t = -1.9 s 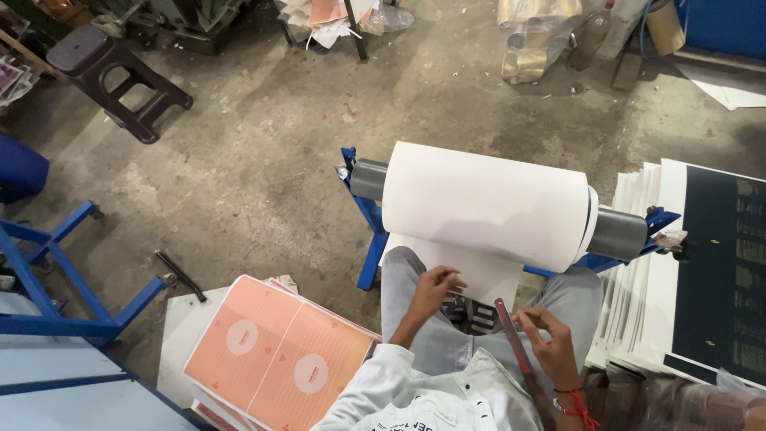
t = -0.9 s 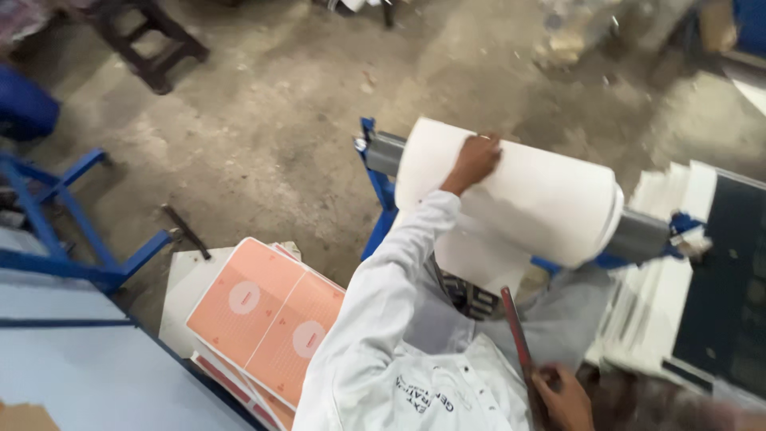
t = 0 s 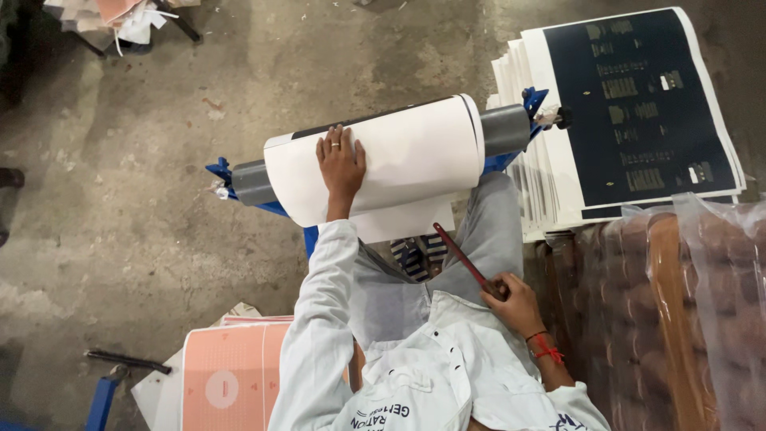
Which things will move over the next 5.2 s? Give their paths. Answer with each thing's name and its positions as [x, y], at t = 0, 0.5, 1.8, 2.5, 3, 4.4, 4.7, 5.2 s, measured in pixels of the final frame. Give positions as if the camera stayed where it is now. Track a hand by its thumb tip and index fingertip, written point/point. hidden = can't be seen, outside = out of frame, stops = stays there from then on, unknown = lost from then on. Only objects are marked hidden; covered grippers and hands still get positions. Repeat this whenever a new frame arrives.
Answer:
long red knife with wooden handle: [469, 263] [476, 258] [502, 257] [504, 251] [515, 254] [461, 278] [456, 277] [466, 276]
roll of printed sheets on grey core: [377, 162] [369, 153] [372, 155] [372, 142] [378, 154] [271, 141] stops
dark navy printed sheets: [383, 168] [377, 166] [380, 164] [372, 155] [375, 162] [334, 84] [196, 96] [175, 150]
left hand: [357, 143]/[347, 129] [354, 137]/[346, 130] [362, 122]/[347, 115] [367, 134]/[337, 105] [362, 123]/[346, 114] [296, 99]/[295, 86] [167, 149]/[164, 156] [132, 264]/[138, 260]
right hand: [483, 295]/[494, 285] [486, 289]/[495, 281] [502, 292]/[508, 288] [494, 283]/[498, 280] [501, 282]/[498, 272] [474, 290]/[473, 271] [461, 286]/[468, 259] [464, 167]/[519, 104]

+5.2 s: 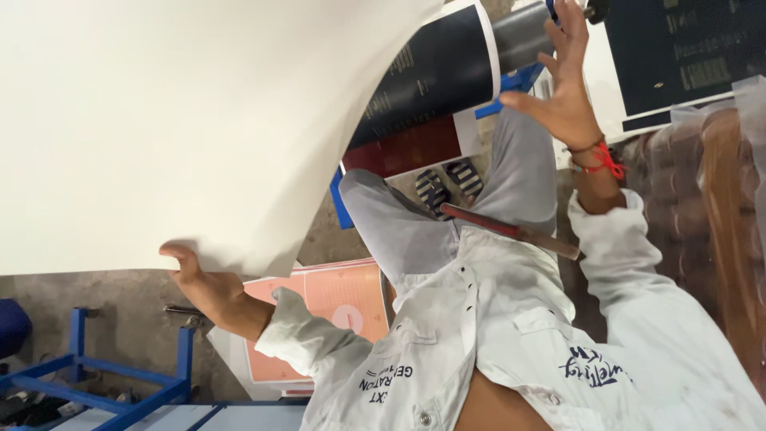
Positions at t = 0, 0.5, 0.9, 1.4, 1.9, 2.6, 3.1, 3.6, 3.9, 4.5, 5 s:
dark navy printed sheets: [191, 126] [477, 87] [501, 93] [528, 115] [479, 30] [399, 132] [456, 48] [427, 37] outside outside outside
left hand: [175, 246]/[180, 239] [337, 207]/[338, 189] [464, 234]/[469, 204] [310, 103]/[333, 82] [360, 120]/[358, 110] [379, 209]/[372, 195] [356, 88]/[332, 65] [294, 120]/[292, 115] [292, 222]/[288, 216] [330, 226]/[329, 223] [352, 218]/[346, 214]
right hand: [503, 106]/[571, 18] [429, 170]/[427, 94] [505, 141]/[510, 107] [688, 87]/[694, 58] [608, 42]/[615, 44] [415, 51]/[408, 18] [543, 64]/[554, 39] [541, 124]/[543, 119] [607, 71]/[613, 61] [686, 47]/[687, 56] [675, 69]/[674, 87]

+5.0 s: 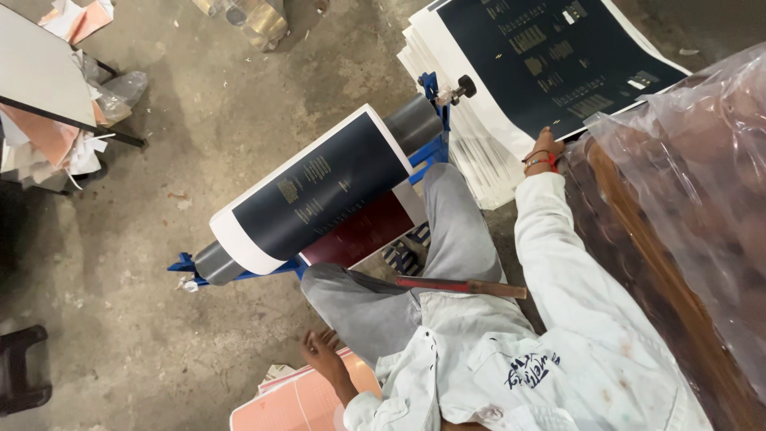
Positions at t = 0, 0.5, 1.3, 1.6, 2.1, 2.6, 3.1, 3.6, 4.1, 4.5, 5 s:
long red knife with wooden handle: [461, 286] [461, 286] [441, 281] [450, 271] [456, 256] [416, 192] [342, 251] [411, 265] [427, 258] [412, 255] [410, 251]
roll of printed sheets on grey core: [311, 189] [304, 193] [297, 203] [299, 203] [295, 193] [296, 202] [290, 197] [293, 204] [266, 211] stops
dark navy printed sheets: [545, 60] [532, 95] stops
maroon printed sheet: [361, 230] [361, 230] [336, 238] [326, 226] [309, 205] [291, 183] [287, 179] [284, 183] [83, 329] [210, 415] outside
left hand: [312, 332]/[307, 328] [259, 200]/[248, 193] [315, 219]/[282, 208] [331, 246]/[305, 233] [289, 193]/[272, 183] [300, 184]/[278, 174] [308, 192]/[278, 177] [280, 204]/[268, 181] [74, 404]/[95, 367] outside outside
right hand: [547, 120]/[555, 131] [501, 180]/[515, 174] [440, 317]/[447, 295] [444, 302]/[449, 293] [452, 285]/[453, 284] [409, 203]/[401, 212] [323, 238]/[330, 256] [401, 274]/[416, 287] [417, 271]/[428, 284] [398, 274]/[409, 286] [397, 271]/[410, 281]

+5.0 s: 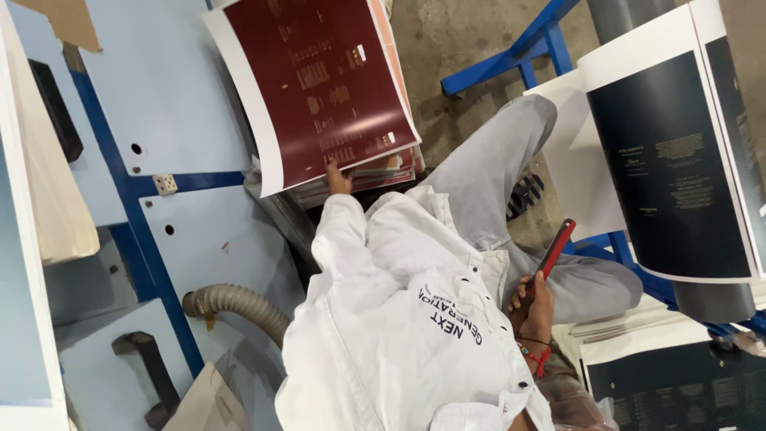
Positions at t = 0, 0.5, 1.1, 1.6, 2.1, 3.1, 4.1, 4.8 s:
long red knife with wooden handle: [541, 273] [543, 289] [548, 291] [551, 297] [550, 289] [641, 243] [641, 244] [663, 273]
roll of printed sheets on grey core: [676, 150] [676, 150] [676, 150] [676, 150] [676, 150] [741, 199] [727, 195] [717, 190]
maroon printed sheet: [314, 86] [347, 72] [356, 81] [359, 82] [403, 85] stops
left hand: [330, 144]/[329, 145] [344, 143]/[346, 142] [336, 174]/[336, 181] [336, 185]/[335, 193] [348, 118]/[340, 119] [701, 198]/[749, 155] [684, 184]/[742, 155] [698, 160]/[738, 157]
right hand: [542, 273]/[525, 281] [542, 288]/[523, 295] [547, 289]/[529, 295] [553, 290]/[536, 295] [550, 288]/[532, 290] [652, 242]/[630, 239] [657, 244]/[627, 243] [670, 275]/[648, 264]

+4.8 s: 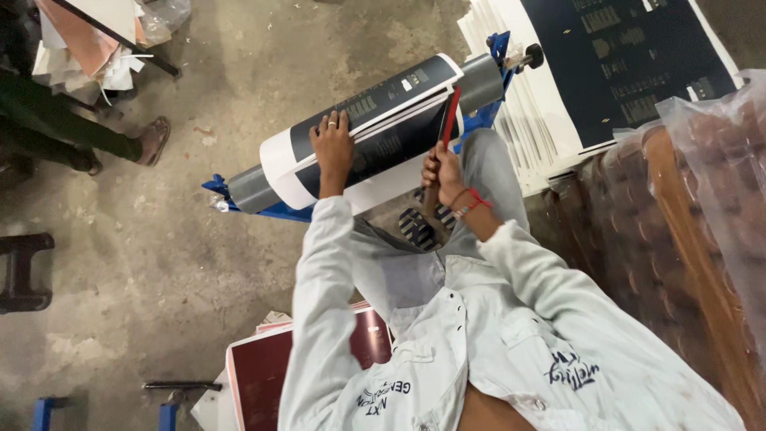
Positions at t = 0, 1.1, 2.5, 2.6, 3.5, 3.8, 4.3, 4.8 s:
long red knife with wooden handle: [442, 146] [446, 143] [427, 163] [410, 175] [441, 154] [453, 139] [446, 129] [392, 172]
left hand: [347, 134]/[342, 111] [337, 139]/[336, 117] [340, 144]/[333, 121] [344, 146]/[336, 122] [334, 141]/[328, 119] [332, 135]/[328, 117] [335, 135]/[330, 119] [338, 137]/[335, 125]
right hand: [443, 141]/[435, 157] [443, 138]/[437, 156] [422, 154]/[418, 170] [403, 166]/[400, 182] [438, 149]/[435, 167] [451, 136]/[444, 152] [444, 123]/[439, 139] [387, 174]/[385, 188]

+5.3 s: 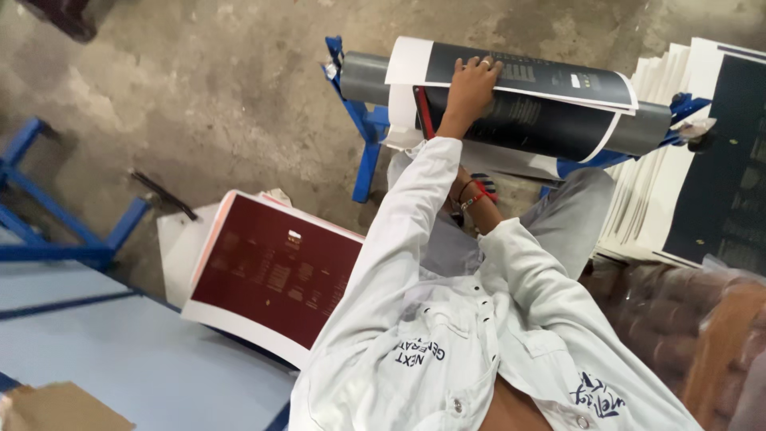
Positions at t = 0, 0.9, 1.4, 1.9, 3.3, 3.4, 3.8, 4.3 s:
long red knife with wooden handle: [426, 117] [507, 222] [515, 194] [590, 145] [562, 151] [565, 161] [584, 142] [531, 152]
roll of printed sheets on grey core: [509, 103] [497, 103] [495, 107] [492, 103] [508, 88] stops
left hand: [488, 83]/[499, 61] [507, 67]/[506, 67] [508, 51]/[509, 54] [487, 73]/[490, 57] [490, 75]/[505, 57] [488, 78]/[505, 57] [485, 79]/[503, 54] [500, 94]/[503, 57]
right hand: [439, 148]/[430, 157] [504, 183]/[503, 195] [518, 189]/[512, 206] [594, 136]/[577, 149] [564, 146]/[546, 156] [568, 159]/[550, 169] [587, 135]/[567, 145] [534, 135]/[524, 156]

